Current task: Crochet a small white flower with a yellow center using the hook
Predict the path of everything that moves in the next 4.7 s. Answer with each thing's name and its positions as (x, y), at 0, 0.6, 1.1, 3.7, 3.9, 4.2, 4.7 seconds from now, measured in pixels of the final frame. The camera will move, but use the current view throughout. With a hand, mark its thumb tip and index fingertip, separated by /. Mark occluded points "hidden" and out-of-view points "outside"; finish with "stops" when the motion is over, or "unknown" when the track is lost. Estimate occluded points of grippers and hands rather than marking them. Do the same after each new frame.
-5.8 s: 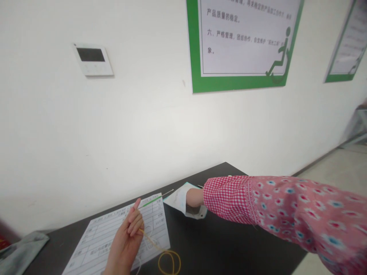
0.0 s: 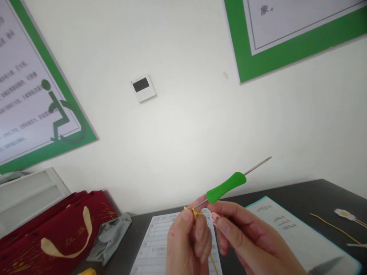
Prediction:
green-handled crochet hook: (227, 187) (236, 194) (237, 196) hidden (253, 208) (276, 237) (255, 260)
pink stitch marker: hidden (213, 220) (215, 222) (210, 211) (211, 211) (218, 222) (220, 231)
yellow yarn crochet piece: (194, 212) (202, 220) (204, 226) hidden (207, 220) (212, 227) (207, 221)
left hand: (192, 207)/(205, 204) (203, 218)/(207, 204) (203, 229)/(199, 209) unknown

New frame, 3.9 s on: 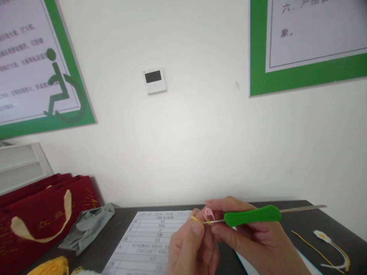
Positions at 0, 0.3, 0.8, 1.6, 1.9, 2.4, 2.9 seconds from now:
green-handled crochet hook: (252, 216) (273, 247) (250, 267) (248, 272) (248, 273) (233, 254) (252, 247)
pink stitch marker: (209, 213) (215, 226) (216, 235) (219, 221) (219, 223) (195, 211) (203, 208)
yellow yarn crochet piece: (204, 222) (209, 229) (204, 223) (211, 226) (212, 226) (196, 218) (202, 214)
left hand: (208, 219)/(218, 242) (210, 221)/(215, 262) (217, 217)/(216, 256) (223, 221)/(224, 262) (225, 221)/(224, 266) (201, 205)/(212, 222) (206, 212)/(214, 214)
right hand: (213, 224)/(210, 205) (222, 230)/(210, 215) (218, 231)/(207, 231) (217, 217)/(230, 230) (217, 220)/(231, 234) (222, 210)/(215, 199) (234, 221)/(213, 221)

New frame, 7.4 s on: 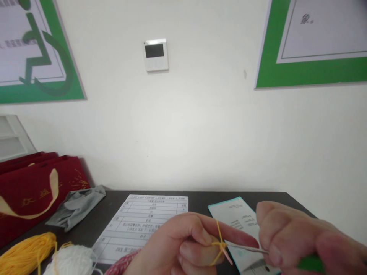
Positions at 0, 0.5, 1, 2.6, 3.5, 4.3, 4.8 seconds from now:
green-handled crochet hook: hidden (305, 229) (281, 218) (304, 256) (244, 246) (242, 242) (278, 249)
pink stitch marker: (227, 256) (229, 249) (233, 233) (235, 232) hidden hidden (230, 250)
yellow yarn crochet piece: (221, 245) (220, 239) (224, 229) (225, 227) (221, 215) (228, 225) (225, 244)
left hand: (210, 245)/(251, 245) (215, 240)/(253, 235) (227, 233)/(244, 216) (225, 226)/(238, 208) (219, 215)/(218, 186) (223, 228)/(237, 206) (215, 242)/(250, 237)

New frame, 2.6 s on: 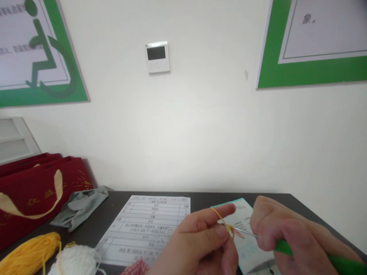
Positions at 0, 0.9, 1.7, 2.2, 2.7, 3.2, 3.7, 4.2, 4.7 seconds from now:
green-handled crochet hook: (310, 258) (249, 247) (246, 243) (283, 250) (348, 263) (320, 236) (331, 245) (320, 238) (292, 213)
pink stitch marker: (239, 233) hidden hidden (234, 251) (237, 267) (233, 265) (231, 259) (232, 259) (230, 241)
yellow yarn crochet piece: (229, 228) (225, 216) (231, 226) (228, 245) (230, 258) (228, 258) (225, 252) (225, 251) (223, 237)
left hand: (229, 227)/(241, 209) (222, 216)/(221, 187) (226, 229)/(241, 207) (219, 243)/(254, 238) (219, 248)/(263, 257) (213, 247)/(237, 254) (213, 243)/(239, 246) (215, 247)/(255, 255) (217, 235)/(243, 234)
right hand: (286, 221)/(274, 261) (242, 253)/(235, 252) (243, 262)/(231, 251) unknown

